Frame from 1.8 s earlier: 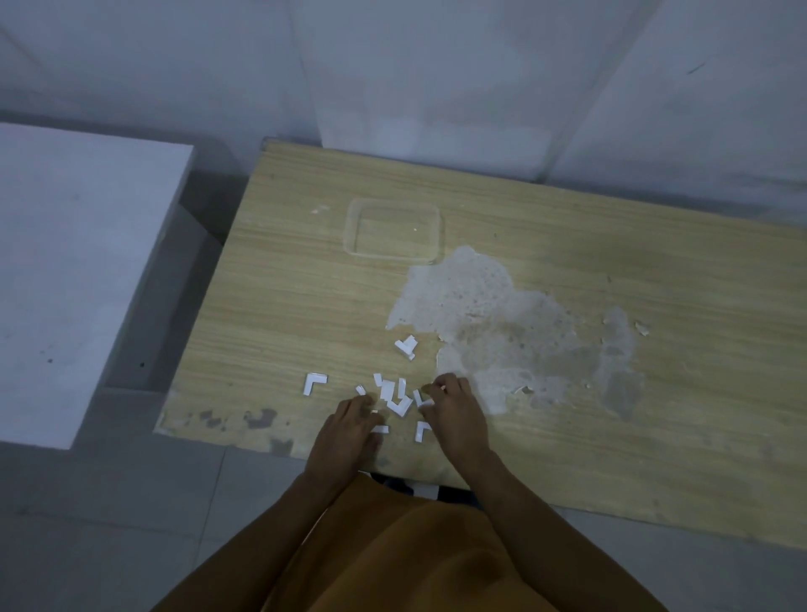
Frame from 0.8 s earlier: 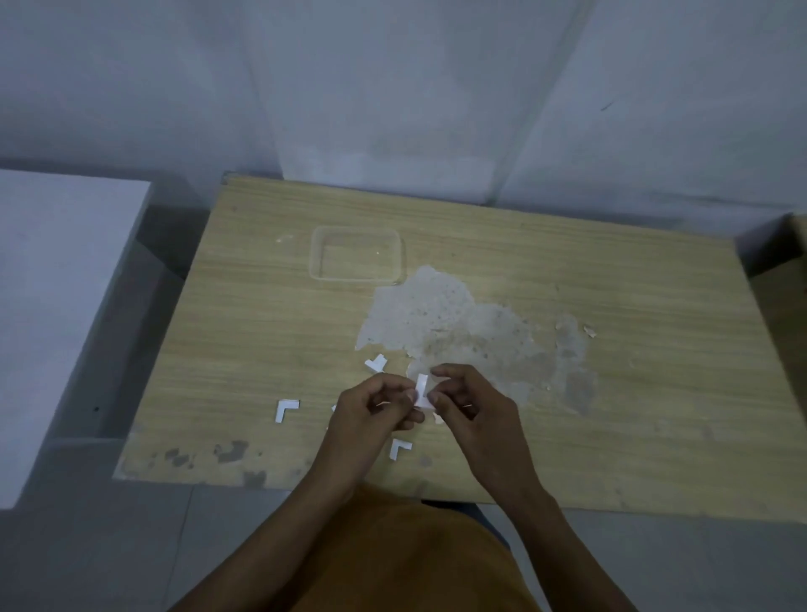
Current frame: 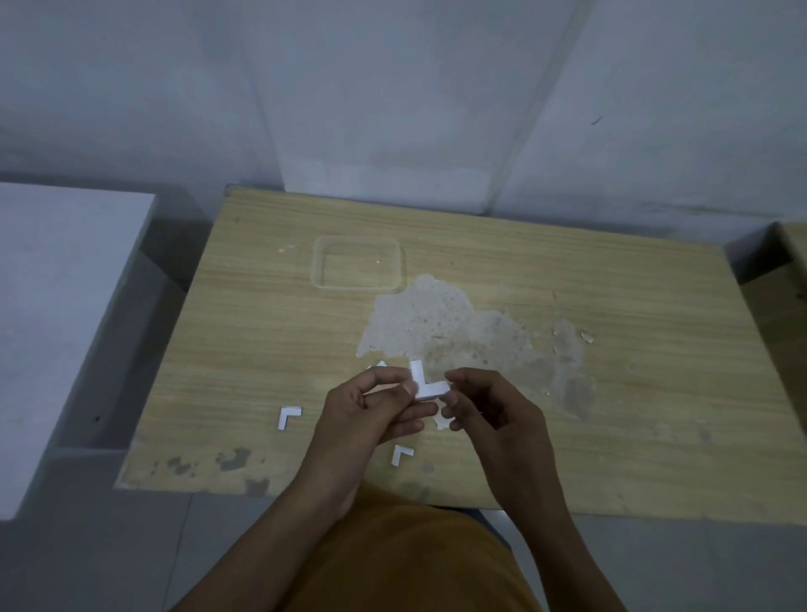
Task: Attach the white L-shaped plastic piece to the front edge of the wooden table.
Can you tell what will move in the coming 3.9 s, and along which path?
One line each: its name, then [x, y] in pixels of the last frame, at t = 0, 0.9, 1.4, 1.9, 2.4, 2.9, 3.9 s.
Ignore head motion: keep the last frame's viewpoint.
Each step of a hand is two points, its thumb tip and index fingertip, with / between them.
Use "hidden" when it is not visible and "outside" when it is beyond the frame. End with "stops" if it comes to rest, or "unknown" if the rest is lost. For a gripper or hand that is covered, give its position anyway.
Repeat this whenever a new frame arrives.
white L-shaped plastic corner guard: [425, 385] [401, 389] [392, 392] [392, 406] [403, 392] [404, 389] [412, 396]
left hand: [416, 382]/[418, 374] [399, 392]/[404, 391] [386, 394]/[393, 392] [388, 414]/[396, 406] [403, 403]/[407, 395] [407, 397]/[411, 389] [416, 420]/[427, 373]
right hand: [449, 397]/[445, 379] [424, 393]/[422, 395] [433, 388]/[427, 389] [428, 398]/[419, 390] [410, 395]/[406, 386] [409, 392]/[406, 383] [420, 387]/[416, 393]

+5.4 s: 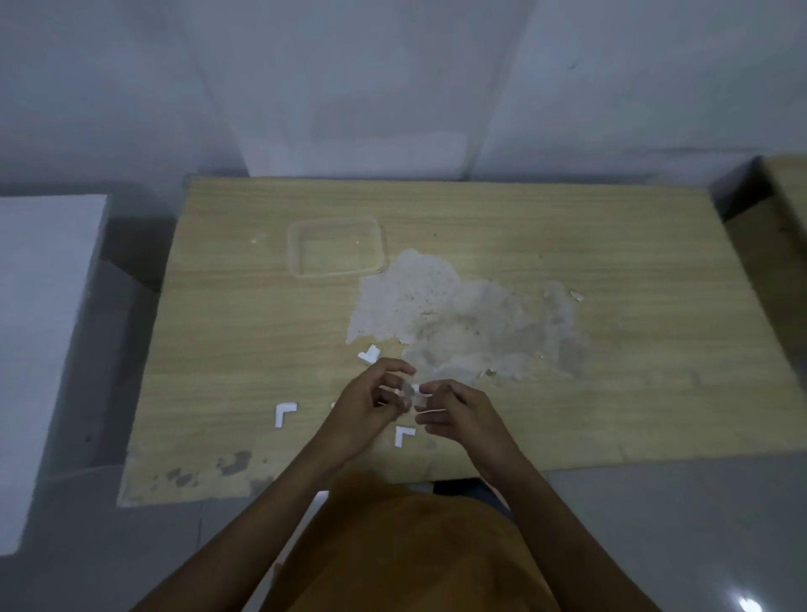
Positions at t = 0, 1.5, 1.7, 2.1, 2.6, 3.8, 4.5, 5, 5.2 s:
white L-shaped plastic corner guard: [414, 395] outside outside outside outside stops
left hand: [407, 402]/[416, 375] outside outside outside outside outside outside [803, 427]/outside [800, 428]/outside
right hand: [433, 383]/[416, 390] outside outside outside outside outside outside stops

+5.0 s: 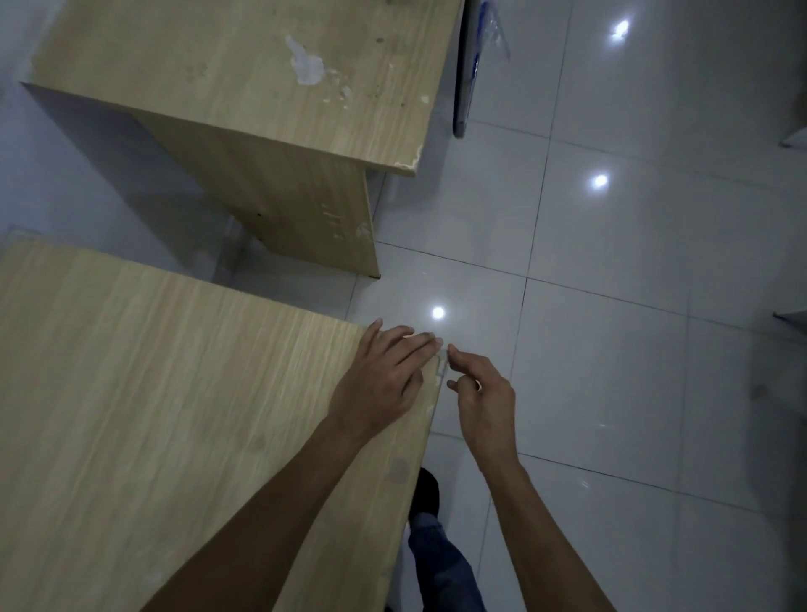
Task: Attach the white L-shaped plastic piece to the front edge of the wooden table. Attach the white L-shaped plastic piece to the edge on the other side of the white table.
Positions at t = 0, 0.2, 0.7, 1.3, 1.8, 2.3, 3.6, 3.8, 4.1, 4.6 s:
left hand: [414, 366]/[432, 340] [415, 371]/[434, 343] [405, 384]/[423, 347] [390, 384]/[424, 341] [390, 399]/[437, 354] [386, 407]/[432, 360] [387, 443]/[409, 389] [354, 484]/[369, 438] outside outside
right hand: [468, 378]/[451, 348] [465, 378]/[451, 348] [472, 379]/[449, 350] [463, 401]/[446, 362] [461, 407]/[444, 366] [455, 417]/[443, 371] [449, 421]/[444, 380] [442, 437]/[430, 403] outside outside

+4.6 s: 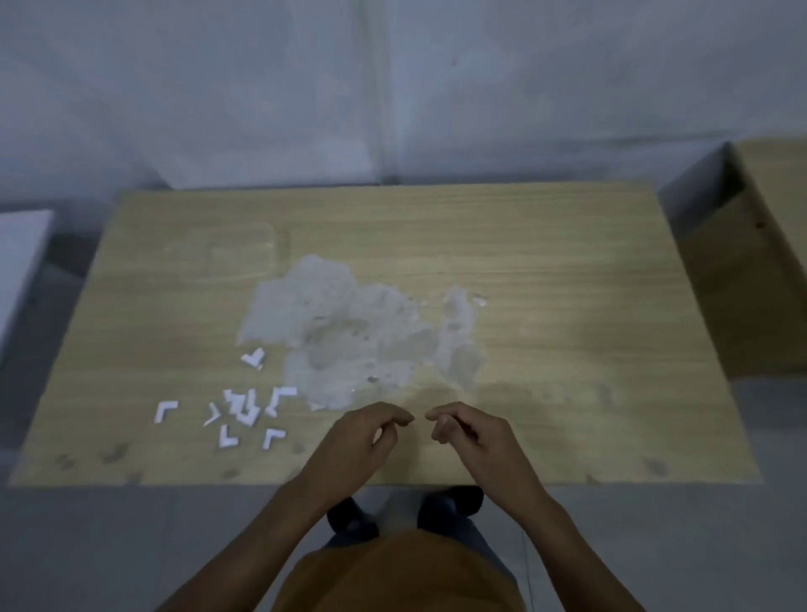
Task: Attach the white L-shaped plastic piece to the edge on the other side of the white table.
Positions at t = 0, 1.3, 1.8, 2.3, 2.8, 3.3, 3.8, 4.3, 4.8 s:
white L-shaped plastic corner guard: [248, 418] [248, 418] [248, 418] [248, 418] [252, 413] [229, 415] [177, 411] [126, 407] [84, 417]
left hand: [389, 423]/[412, 416] [195, 478]/[189, 459] [213, 472]/[196, 441] [213, 452]/[213, 436] [236, 417]/[236, 395] [212, 412]/[220, 409] [180, 420]/[172, 401] [132, 414]/[117, 393] [75, 416]/[60, 395]
right hand: [440, 415]/[425, 421] [243, 433]/[236, 431] [255, 423]/[250, 413] [271, 418]/[265, 417] [254, 405]/[255, 407] [251, 388]/[242, 391] [181, 403]/[160, 401] [130, 405]/[113, 408] [87, 404]/[82, 420]

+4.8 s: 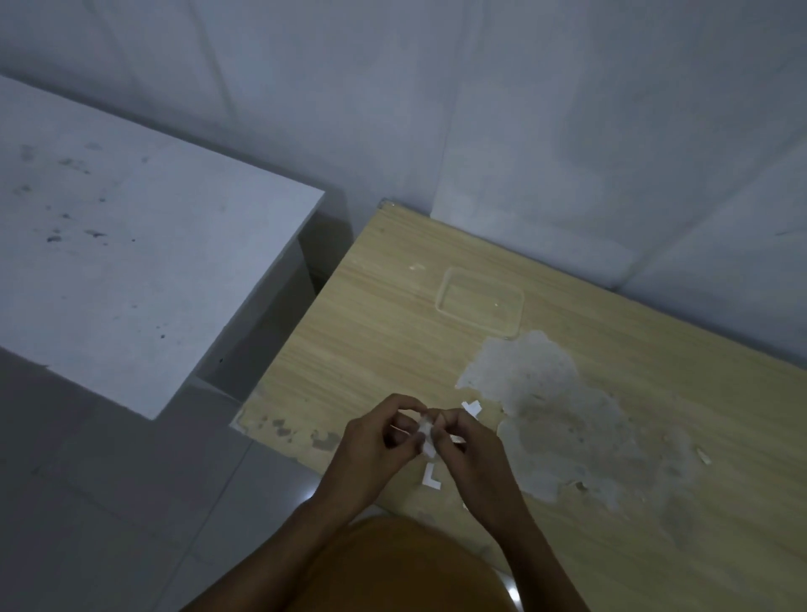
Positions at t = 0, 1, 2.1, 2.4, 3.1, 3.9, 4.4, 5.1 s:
white L-shaped plastic corner guard: [427, 437] [462, 455] [444, 461] [467, 458] [490, 453] [478, 446] [474, 450] [489, 451]
left hand: [427, 434]/[430, 412] [452, 458]/[463, 436] [443, 464]/[443, 444] [461, 458]/[463, 439] [489, 448]/[495, 440] [472, 440]/[468, 446] [471, 442]/[475, 429] [488, 442]/[481, 447]
right hand: [433, 426]/[426, 439] [476, 433]/[459, 445] [474, 456]/[464, 447] [470, 469]/[461, 450] [488, 457]/[475, 454] [471, 445]/[460, 450] [469, 446]/[457, 449] [479, 451]/[476, 456]

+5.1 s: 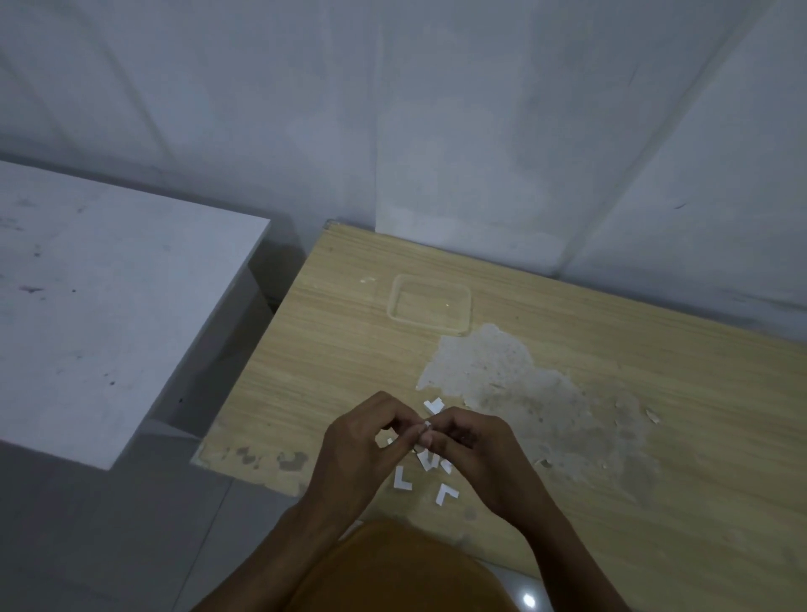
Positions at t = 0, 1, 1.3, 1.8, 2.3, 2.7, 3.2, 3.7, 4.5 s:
white L-shaped plastic corner guard: [426, 430] [464, 436] [487, 453] [450, 450] [247, 472] outside outside outside outside
left hand: [425, 423]/[421, 429] [400, 433]/[398, 433] [418, 459]/[424, 462] [419, 453]/[427, 427] [240, 476]/[249, 466] outside outside outside outside
right hand: [422, 434]/[416, 439] [467, 427]/[459, 440] [490, 441]/[481, 454] [451, 440]/[445, 453] [255, 452]/[244, 473] outside outside outside outside

